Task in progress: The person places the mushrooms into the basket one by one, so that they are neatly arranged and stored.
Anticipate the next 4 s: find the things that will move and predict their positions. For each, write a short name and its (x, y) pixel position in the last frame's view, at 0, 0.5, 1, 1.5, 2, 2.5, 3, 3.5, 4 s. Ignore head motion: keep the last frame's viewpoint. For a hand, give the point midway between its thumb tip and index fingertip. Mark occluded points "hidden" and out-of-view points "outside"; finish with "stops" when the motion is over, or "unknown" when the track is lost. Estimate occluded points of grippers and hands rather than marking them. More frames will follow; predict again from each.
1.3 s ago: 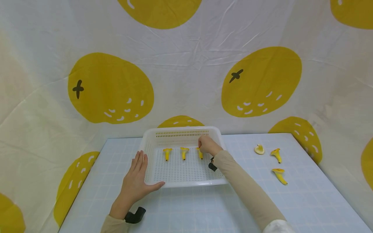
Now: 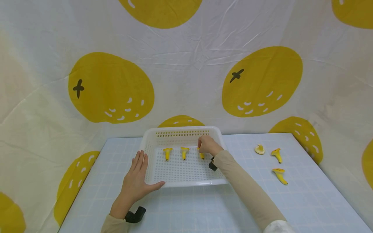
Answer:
right hand: (200, 150) (199, 151) (196, 147) (203, 136) (231, 127) (270, 148) (279, 175) stops

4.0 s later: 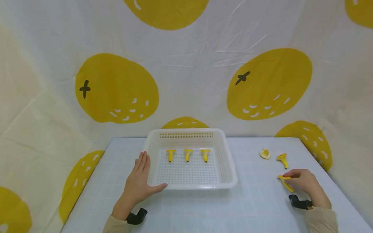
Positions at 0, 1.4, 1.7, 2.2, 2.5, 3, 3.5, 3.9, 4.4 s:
yellow chanterelle mushroom: (286, 183) (266, 159) (258, 152) (244, 141) (233, 137) (207, 135) (181, 145) (172, 157) (168, 165)
right hand: (286, 181) (268, 156) (259, 149) (244, 138) (233, 134) (206, 134) (180, 144) (171, 155) (169, 164)

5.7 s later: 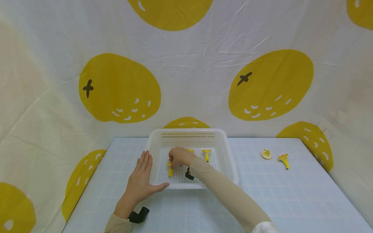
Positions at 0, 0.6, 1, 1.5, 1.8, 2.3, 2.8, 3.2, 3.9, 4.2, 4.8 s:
right hand: (171, 168) (173, 164) (176, 151) (175, 153) (174, 152) (174, 152) (173, 152) (174, 150) (192, 138) (215, 134) (273, 136)

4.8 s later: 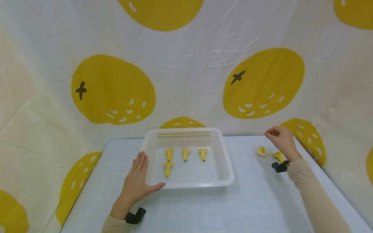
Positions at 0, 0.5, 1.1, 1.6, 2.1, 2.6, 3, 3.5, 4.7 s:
yellow chanterelle mushroom: (279, 156) (279, 157) (278, 160) (277, 153) (267, 144) (253, 139) (238, 134) (217, 134) (191, 153)
right hand: (267, 134) (277, 156) (279, 160) (277, 152) (267, 142) (254, 136) (239, 132) (216, 131) (189, 153)

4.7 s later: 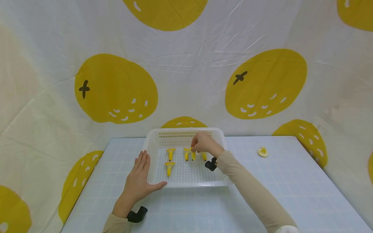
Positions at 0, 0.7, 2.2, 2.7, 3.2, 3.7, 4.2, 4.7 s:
yellow chanterelle mushroom: (193, 153) (188, 166) stops
right hand: (191, 153) (188, 163) (188, 167) (189, 162) (202, 141) (229, 131) (258, 137) (269, 146)

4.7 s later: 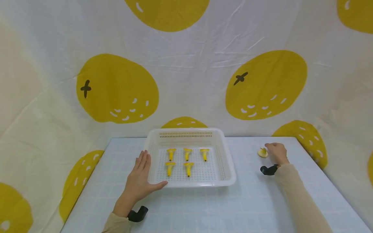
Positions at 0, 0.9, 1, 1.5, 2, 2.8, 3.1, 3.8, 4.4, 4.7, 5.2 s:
yellow chanterelle mushroom: (263, 153) (260, 155) (260, 155) (260, 149) (256, 138) (236, 133) (225, 136) (207, 151) (206, 164) (205, 167) (204, 168)
right hand: (269, 146) (262, 155) (262, 155) (262, 148) (257, 136) (234, 129) (222, 133) (207, 149) (204, 159) (203, 163) (202, 164)

